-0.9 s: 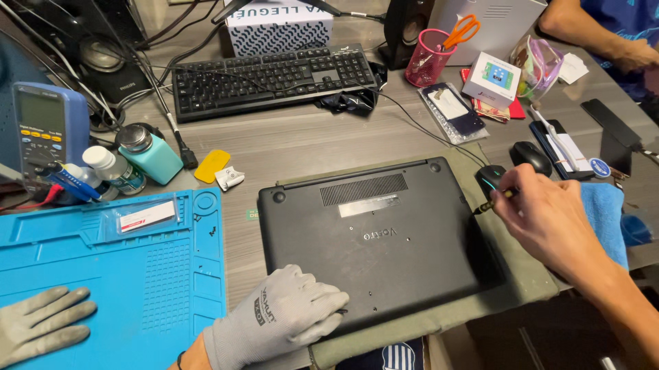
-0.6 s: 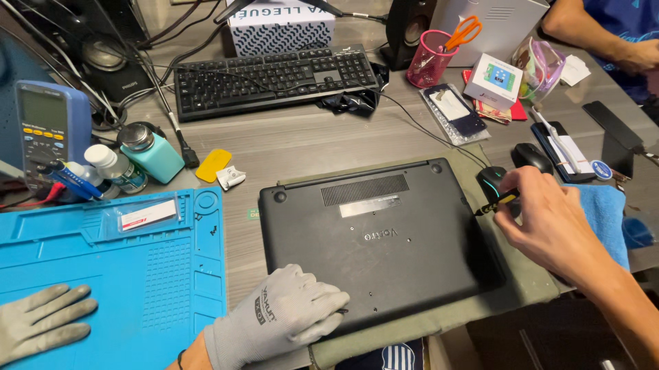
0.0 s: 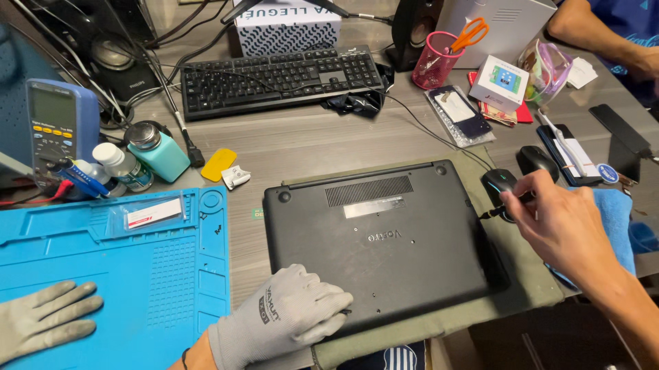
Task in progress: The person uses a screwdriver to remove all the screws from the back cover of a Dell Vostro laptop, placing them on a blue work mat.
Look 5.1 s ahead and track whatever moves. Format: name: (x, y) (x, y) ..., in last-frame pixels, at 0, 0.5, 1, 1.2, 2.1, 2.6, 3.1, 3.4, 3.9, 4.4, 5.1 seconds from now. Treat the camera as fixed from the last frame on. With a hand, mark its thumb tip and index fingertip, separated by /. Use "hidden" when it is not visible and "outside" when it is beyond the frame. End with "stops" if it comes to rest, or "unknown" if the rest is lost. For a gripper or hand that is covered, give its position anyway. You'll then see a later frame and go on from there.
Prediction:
black and yellow precision screwdriver: (505, 208) (485, 181) (434, 157) (427, 155) (425, 156) (428, 155) (425, 150) (424, 157) (422, 156) (341, 226) (276, 269)
left hand: (333, 300)/(328, 312) (335, 298)/(327, 313) (338, 300)/(323, 313) (338, 299)/(333, 307) (326, 310)/(335, 322) (249, 319)/(244, 337) (258, 316)/(253, 325) (240, 320)/(248, 330) (246, 320)/(248, 330) (243, 326)/(249, 331) (249, 322)/(264, 314)
right hand: (501, 205)/(517, 196) (483, 181)/(499, 172) (428, 151)/(444, 151) (421, 145)/(432, 145) (420, 157)/(429, 148) (427, 162)/(429, 150) (419, 158)/(427, 144) (428, 151)/(431, 146) (421, 157)/(428, 144) (347, 222)/(353, 215) (264, 276)/(275, 268)

